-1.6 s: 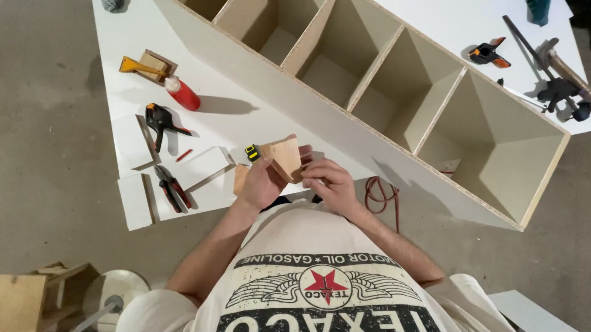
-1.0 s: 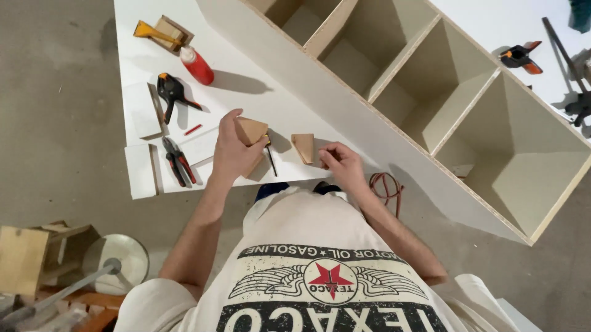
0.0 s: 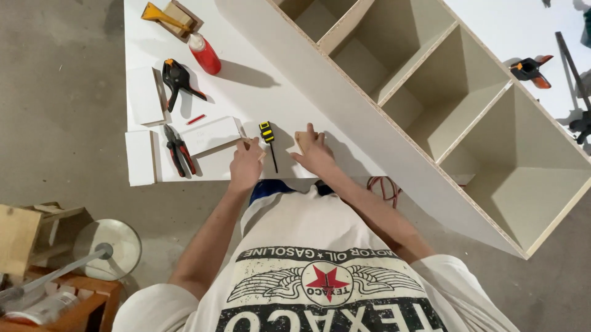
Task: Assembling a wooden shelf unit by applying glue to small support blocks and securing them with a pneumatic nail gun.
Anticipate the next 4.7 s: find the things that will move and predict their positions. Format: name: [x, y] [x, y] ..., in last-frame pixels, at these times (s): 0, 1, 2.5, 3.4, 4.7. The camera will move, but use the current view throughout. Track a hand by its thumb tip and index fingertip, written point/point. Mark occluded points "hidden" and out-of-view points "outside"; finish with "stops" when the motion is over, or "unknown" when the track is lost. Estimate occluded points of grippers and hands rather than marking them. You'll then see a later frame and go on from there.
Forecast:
tapered wooden block: [253, 147] [282, 165] [284, 149] stops
tapered wooden block: [304, 140] [327, 162] [317, 156] [315, 160] [312, 151]
left hand: [257, 161]/[256, 140] [269, 170]/[293, 134] [304, 167]/[294, 130] [294, 152]/[294, 125] [301, 160]/[291, 129]
right hand: [292, 154]/[311, 126] [340, 165]/[314, 133] [303, 181]/[327, 132] [323, 167]/[331, 169] [326, 158]/[317, 148]

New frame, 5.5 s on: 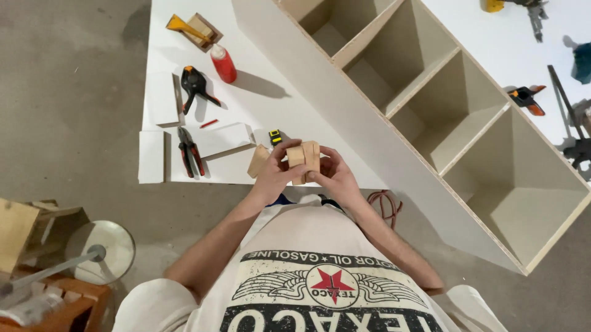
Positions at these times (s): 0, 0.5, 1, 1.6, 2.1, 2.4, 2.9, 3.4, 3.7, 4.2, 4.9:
tapered wooden block: [295, 161] [278, 174] [243, 159] [239, 172] stops
tapered wooden block: [311, 159] [301, 175] [277, 173] [262, 164] hidden hidden hidden hidden hidden hidden hidden
left hand: [307, 169]/[298, 140] [283, 181]/[274, 158] [241, 169]/[234, 145] [201, 262]/[169, 259] outside outside outside outside outside outside outside
right hand: [307, 176]/[316, 148] [277, 196]/[283, 162] [264, 187]/[279, 170] [240, 211]/[254, 166] outside outside outside outside outside outside outside

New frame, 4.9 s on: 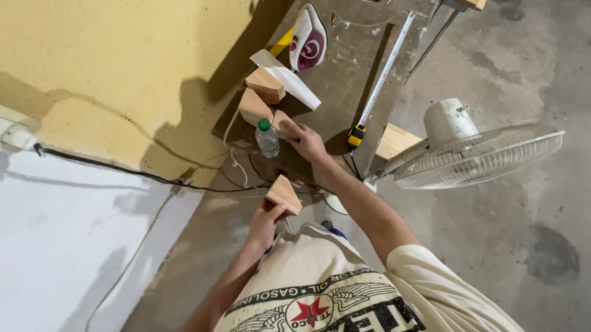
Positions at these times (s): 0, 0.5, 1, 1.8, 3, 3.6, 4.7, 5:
tapered wooden block: hidden hidden outside outside outside outside [318, 267] [293, 194]
tapered wooden block: [284, 195] [319, 215] outside outside outside outside outside [353, 223]
tapered wooden block: [285, 124] [357, 185] outside outside outside stops
left hand: [287, 204]/[279, 193] [315, 226]/[312, 206] outside outside outside outside [325, 293]/[320, 287] [296, 216]/[294, 203]
right hand: [287, 141]/[288, 123] [347, 200]/[360, 189] outside outside outside outside outside [345, 227]/[365, 215]

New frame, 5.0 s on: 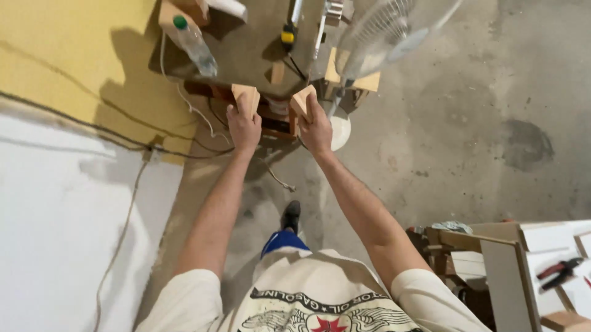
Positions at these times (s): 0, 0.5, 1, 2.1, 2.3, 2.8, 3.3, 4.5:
tapered wooden block: [245, 98] [232, 60] hidden hidden hidden hidden hidden hidden
tapered wooden block: [303, 101] [276, 67] hidden hidden hidden hidden hidden hidden
left hand: [251, 114]/[242, 95] [240, 72]/[226, 59] [359, 226]/[343, 223] outside outside outside outside outside
right hand: [301, 115]/[313, 92] [269, 86]/[281, 63] [393, 257]/[390, 263] outside outside outside outside outside

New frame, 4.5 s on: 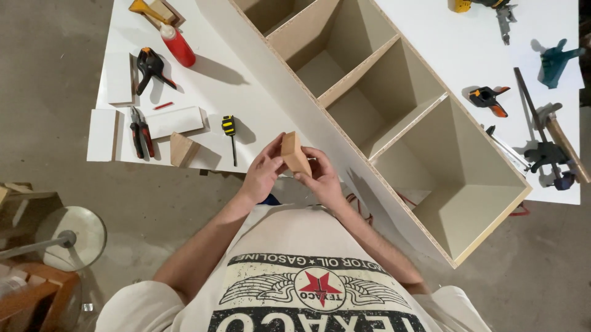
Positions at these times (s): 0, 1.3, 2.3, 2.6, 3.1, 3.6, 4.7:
tapered wooden block: [182, 148] [208, 154] [166, 118] [230, 162] [281, 249] [285, 263] [276, 279]
tapered wooden block: [295, 154] [274, 155] stops
red glue bottle: [177, 46] [177, 46] [233, 141] [334, 263] outside outside outside
left hand: [282, 157]/[283, 134] [196, 150]/[193, 144] [150, 122]/[144, 106] [224, 183]/[224, 169] [276, 299]/[278, 273] [272, 311]/[285, 285] [256, 327]/[271, 309]
right hand: [294, 177]/[305, 147] [222, 102]/[218, 98] [227, 160]/[250, 137] [318, 268]/[358, 262] outside outside outside

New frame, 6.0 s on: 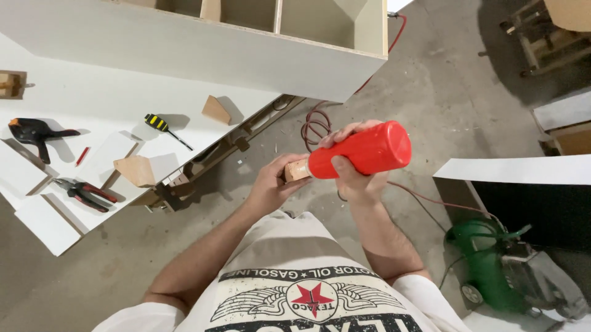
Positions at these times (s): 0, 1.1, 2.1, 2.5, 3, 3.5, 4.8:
tapered wooden block: [296, 171] [294, 162] [299, 155] [305, 153] [305, 153] [301, 156] [134, 219]
red glue bottle: [358, 152] [356, 132] [362, 128] [377, 127] [374, 125] [358, 122] [122, 113]
left hand: [311, 180]/[306, 155] [307, 174]/[303, 150] [310, 167]/[306, 141] [313, 167]/[308, 142] [313, 167]/[307, 141] [314, 167]/[308, 142] [151, 221]/[135, 207]
right hand: [325, 162]/[360, 130] [331, 137]/[354, 114] [336, 133]/[361, 111] [350, 129]/[378, 107] [348, 130]/[372, 107] [331, 130]/[354, 103] [129, 102]/[114, 118]

